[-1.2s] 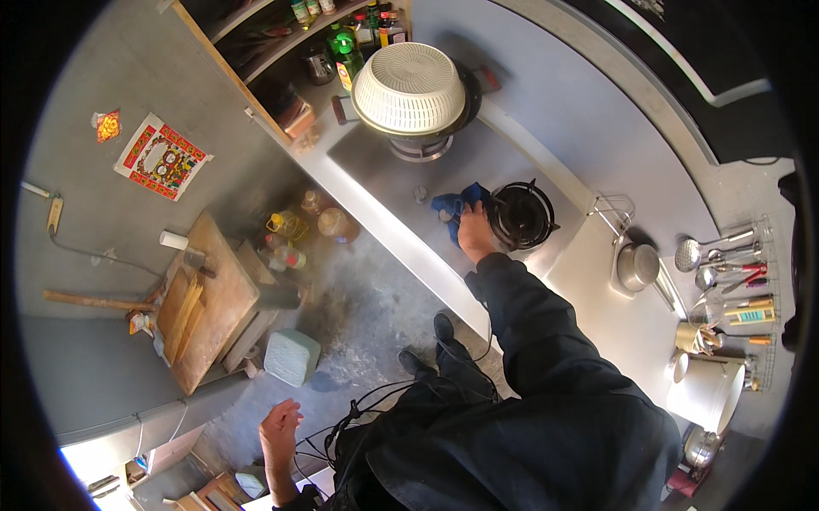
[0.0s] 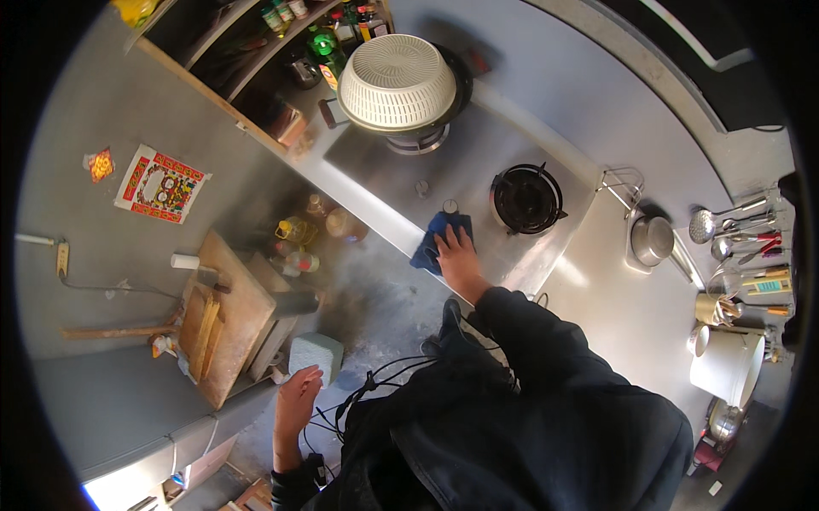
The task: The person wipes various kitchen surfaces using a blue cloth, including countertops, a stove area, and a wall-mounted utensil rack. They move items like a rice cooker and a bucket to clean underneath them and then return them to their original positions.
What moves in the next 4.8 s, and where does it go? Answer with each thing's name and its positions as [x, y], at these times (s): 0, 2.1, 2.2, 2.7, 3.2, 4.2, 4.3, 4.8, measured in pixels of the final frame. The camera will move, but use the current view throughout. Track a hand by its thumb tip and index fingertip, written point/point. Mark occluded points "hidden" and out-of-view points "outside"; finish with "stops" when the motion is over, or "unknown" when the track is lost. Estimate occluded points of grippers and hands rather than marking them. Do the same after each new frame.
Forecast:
blue cloth: [442, 240] [434, 231] [420, 230] [368, 161] [345, 139] [347, 177] [356, 184] [336, 169]
left hand: [317, 382]/[315, 369] [424, 232]/[437, 217] [407, 231]/[421, 216] [373, 157]/[373, 140] [365, 157]/[356, 137] [340, 200]/[341, 184] [351, 211]/[352, 195] [334, 190]/[331, 176]
right hand: [439, 259]/[434, 237] [503, 330]/[530, 313] [507, 333]/[530, 314] [533, 428]/[543, 426] [514, 444]/[521, 446] [504, 423]/[511, 425] [509, 417]/[516, 419] [508, 416]/[515, 416]

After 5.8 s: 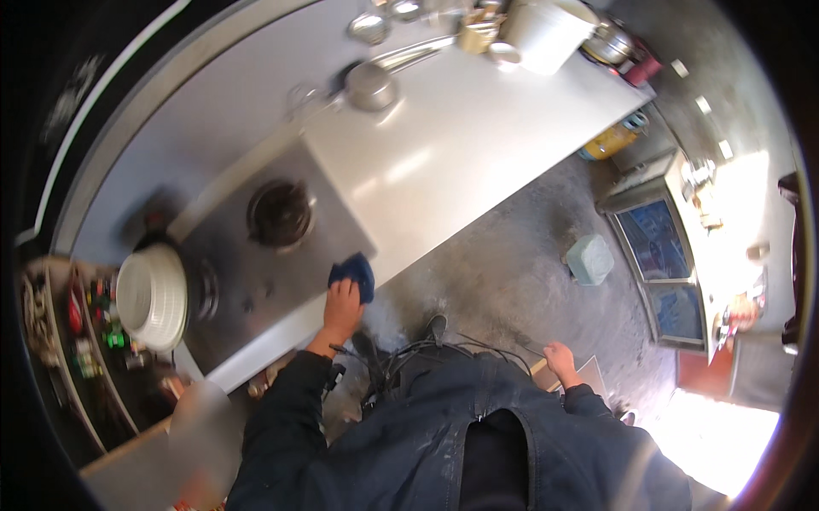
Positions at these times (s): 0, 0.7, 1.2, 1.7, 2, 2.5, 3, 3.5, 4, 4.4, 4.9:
blue cloth: [352, 276] [443, 212] [524, 163] [560, 135] [577, 125] [586, 113] [612, 101] [632, 109] [661, 172] [663, 156] [667, 155]
left hand: [360, 307]/[356, 286] [433, 239]/[444, 218] [512, 174]/[521, 166] [555, 144]/[561, 140] [570, 135]/[576, 129] [580, 125]/[586, 116] [607, 109]/[611, 102] [631, 113]/[632, 106] [655, 176]/[663, 174] [657, 160]/[663, 159] [664, 160]/[670, 158]
right hand: [544, 349]/[546, 346] [541, 405]/[538, 411] [577, 362]/[575, 367] [576, 375]/[568, 382] [585, 361]/[579, 366] [625, 332]/[620, 337] [636, 305]/[631, 311] [641, 275]/[636, 281] [628, 276]/[622, 279] [610, 278]/[603, 282] [613, 273]/[605, 277]

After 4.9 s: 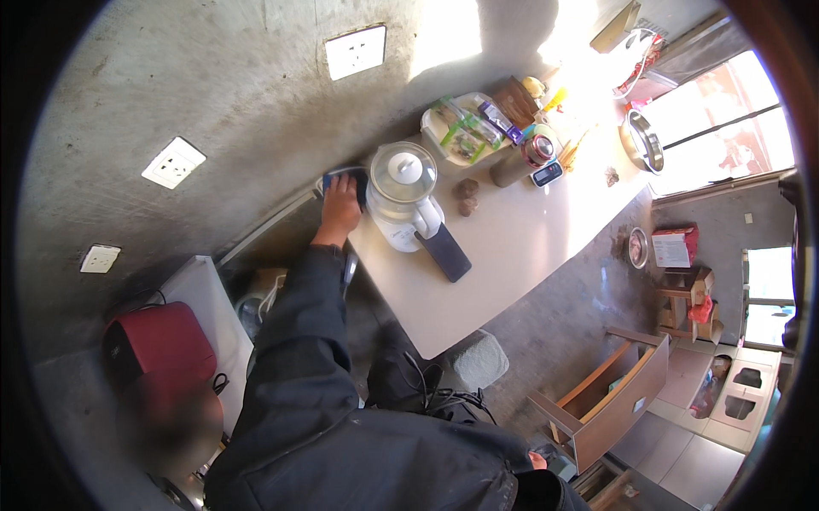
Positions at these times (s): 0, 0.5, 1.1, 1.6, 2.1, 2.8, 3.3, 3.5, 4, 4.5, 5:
blue cloth: [346, 187] [364, 233] [440, 310] [500, 283] [481, 304] [511, 261] [495, 209] [522, 233] [532, 229] [579, 211] [596, 192]
left hand: [356, 205]/[352, 180] [371, 250]/[368, 224] [436, 320]/[443, 301] [488, 294]/[499, 275] [455, 316]/[472, 293] [490, 275]/[493, 249] [486, 222]/[475, 198] [504, 258]/[504, 229] [515, 250]/[512, 225] [558, 229]/[557, 208] [568, 183]/[561, 166]
right hand: [527, 453]/[524, 452] [516, 444]/[516, 442] [512, 443]/[511, 442] [503, 463]/[504, 461] [487, 471]/[486, 469] [517, 454]/[515, 452] [550, 432]/[548, 432] [556, 424]/[553, 424] [607, 372]/[603, 372] [617, 374]/[613, 376] [642, 329]/[637, 331]

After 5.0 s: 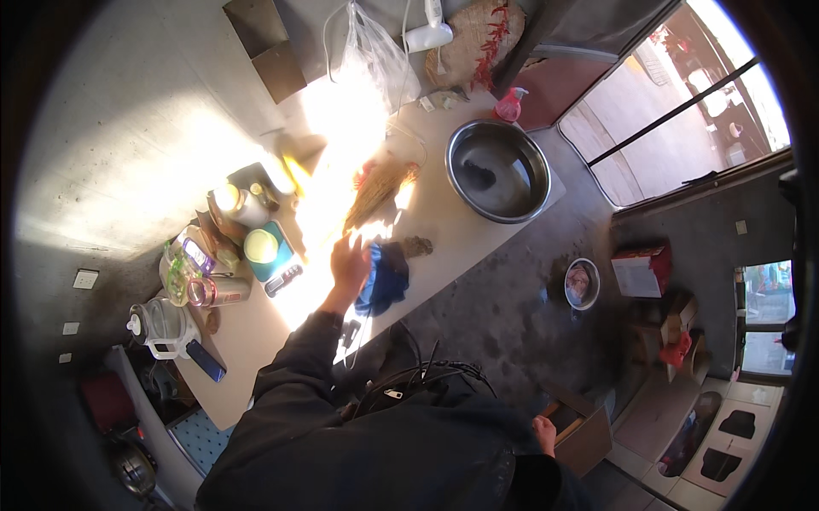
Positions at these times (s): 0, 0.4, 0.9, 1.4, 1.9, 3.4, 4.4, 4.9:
blue cloth: [383, 277] [383, 277] [383, 277] [383, 277] [383, 277] [414, 240] [352, 290] [367, 280]
straw pot brush: [376, 195] [384, 196] [321, 218] [356, 193] [398, 198] [309, 249] stops
steel wool scourer: [416, 247] [416, 247] [416, 247] [416, 247] [416, 247] [416, 247] [416, 247] [443, 233]
left hand: [375, 257]/[366, 236] [350, 241]/[344, 223] [340, 255]/[322, 238] [347, 248]/[338, 223] [364, 245]/[360, 221] [413, 270]/[419, 250] [363, 325]/[355, 297] [389, 313]/[378, 285]
right hand: [535, 420]/[532, 419] [551, 396]/[549, 396] [550, 373]/[549, 372] [547, 392]/[545, 393] [545, 395]/[544, 395] [557, 366]/[555, 371] [523, 220]/[513, 221] [462, 247]/[453, 227]

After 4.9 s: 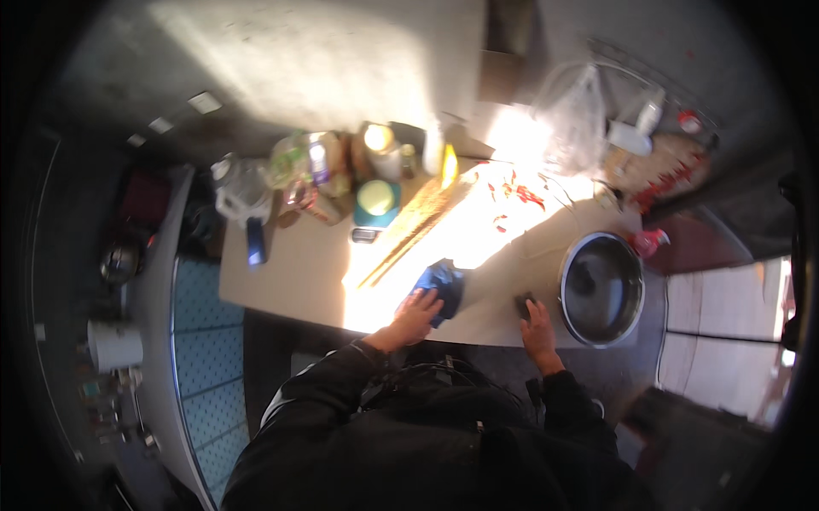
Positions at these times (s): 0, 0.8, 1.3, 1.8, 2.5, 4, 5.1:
blue cloth: [439, 289] [446, 307] [466, 314] [536, 325] [548, 335] [617, 338] [528, 317]
steel wool scourer: [525, 304] [517, 287] [448, 240] stops
left hand: [430, 324]/[441, 297] [453, 329]/[459, 304] [423, 322]/[427, 301] [391, 327]/[403, 297] [369, 312]/[379, 288] [392, 338]/[389, 323] [378, 285]/[376, 257]
right hand: [526, 323]/[533, 303] [514, 292]/[522, 277] [458, 319]/[460, 292] [514, 325]/[533, 313] [528, 340]/[542, 323] [609, 336]/[617, 348] [511, 332]/[524, 326]

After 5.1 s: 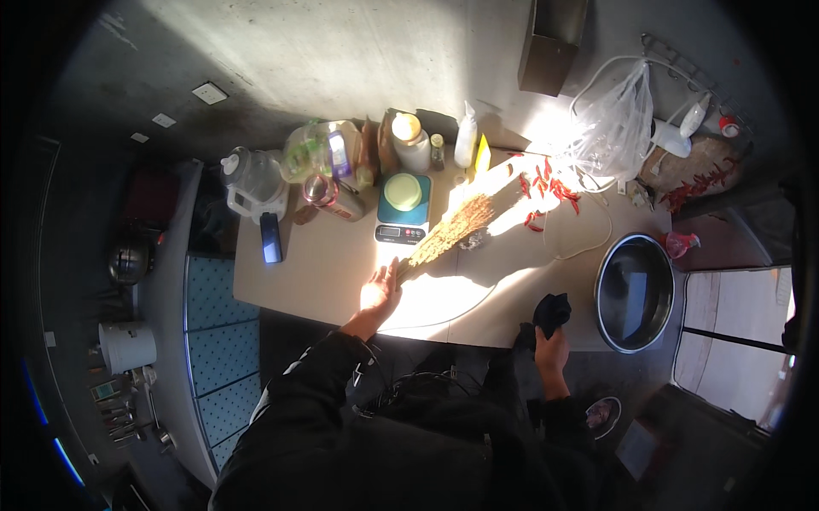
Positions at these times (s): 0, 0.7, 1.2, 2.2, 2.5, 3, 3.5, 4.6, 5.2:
blue cloth: [552, 314] [471, 294] [479, 282] [468, 296] [472, 300] [435, 312] [448, 277] [448, 245] [456, 235]
straw pot brush: [443, 239] [272, 278] [243, 324] [98, 230] [104, 213] [118, 207] stops
left hand: [394, 287]/[391, 258] [316, 316]/[299, 308] [298, 335]/[290, 334] [130, 220]/[124, 224] [127, 202]/[124, 202] [165, 248]/[165, 245] [229, 295]/[229, 288] [258, 333]/[255, 319] [256, 380]/[253, 370]
right hand: [534, 329]/[547, 322] [483, 307]/[479, 284] [494, 298]/[488, 272] [466, 313]/[475, 301] [468, 315]/[481, 302] [441, 330]/[443, 304] [459, 292]/[460, 269] [459, 262]/[460, 237] [447, 211]/[461, 192]

